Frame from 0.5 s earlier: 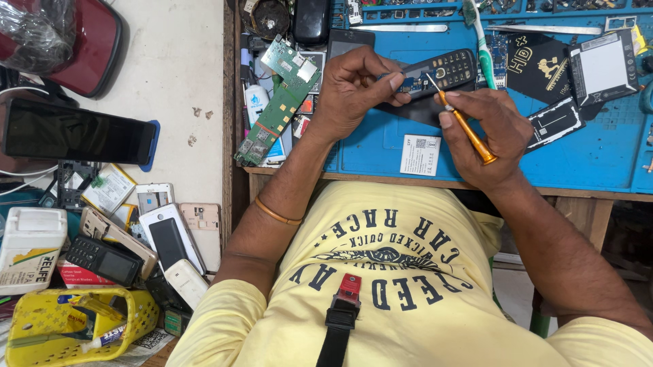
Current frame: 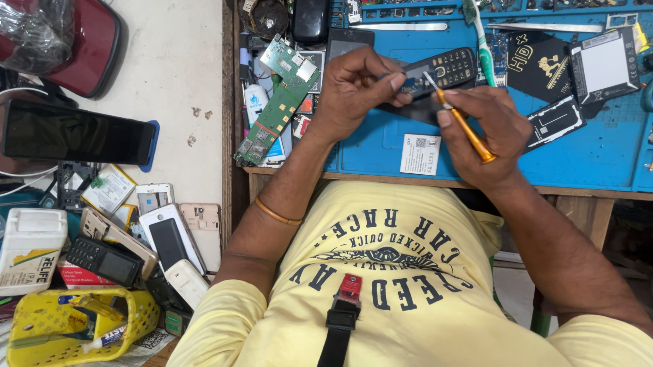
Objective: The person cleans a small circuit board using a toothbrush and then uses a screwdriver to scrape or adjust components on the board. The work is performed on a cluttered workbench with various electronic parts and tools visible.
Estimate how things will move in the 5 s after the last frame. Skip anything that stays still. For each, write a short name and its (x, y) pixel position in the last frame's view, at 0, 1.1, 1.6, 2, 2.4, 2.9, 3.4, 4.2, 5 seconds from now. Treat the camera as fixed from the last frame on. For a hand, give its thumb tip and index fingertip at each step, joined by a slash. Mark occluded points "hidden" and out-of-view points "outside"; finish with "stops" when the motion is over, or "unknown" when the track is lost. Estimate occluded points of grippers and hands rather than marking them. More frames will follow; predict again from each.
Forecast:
small blue circuit board: (407, 85) (415, 87) (413, 88) (412, 87) (411, 92) (405, 73) (403, 79) (408, 93) (397, 72)
orange precision screwdriver: (464, 124) (467, 130) (479, 122) (458, 135) (454, 141) (480, 132) (464, 132) (470, 130) (462, 137)
left hand: (397, 78)/(389, 83) (405, 92)/(399, 93) (413, 98)/(408, 88) (418, 95)/(418, 78) (419, 97)/(418, 92) (404, 80)/(405, 73) (405, 79)/(395, 83) (414, 98)/(406, 99) (400, 74)/(393, 75)
right hand: (442, 111)/(447, 97) (441, 115)/(446, 103) (446, 110)/(454, 96) (435, 118)/(447, 102) (430, 122)/(440, 110) (454, 112)/(463, 100) (441, 116)/(447, 104) (439, 115)/(449, 104) (436, 120)/(444, 109)

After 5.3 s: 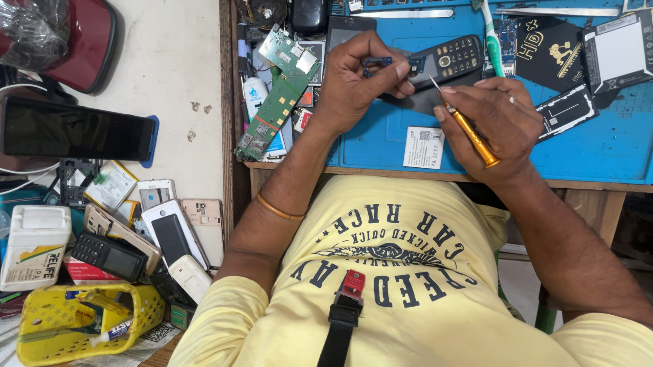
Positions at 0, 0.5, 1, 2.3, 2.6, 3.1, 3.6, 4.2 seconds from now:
small blue circuit board: (396, 64) (403, 76) (401, 76) (420, 95) (419, 95) (426, 84) stops
orange precision screwdriver: (466, 127) (469, 127) (459, 147) (473, 115) (474, 117) (485, 111) (475, 111) (478, 110)
left hand: (400, 67)/(393, 69) (408, 80)/(401, 81) (411, 74)/(404, 75) (417, 103)/(417, 96) (418, 102)/(422, 89) (408, 80)/(409, 84) (409, 80)/(410, 86) (412, 77)/(418, 81)
right hand: (441, 107)/(448, 94) (439, 108)/(449, 98) (434, 121)/(441, 109) (437, 113)/(450, 86) (438, 115)/(452, 92) (456, 95)/(451, 90) (439, 106)/(452, 79) (440, 109)/(455, 82)

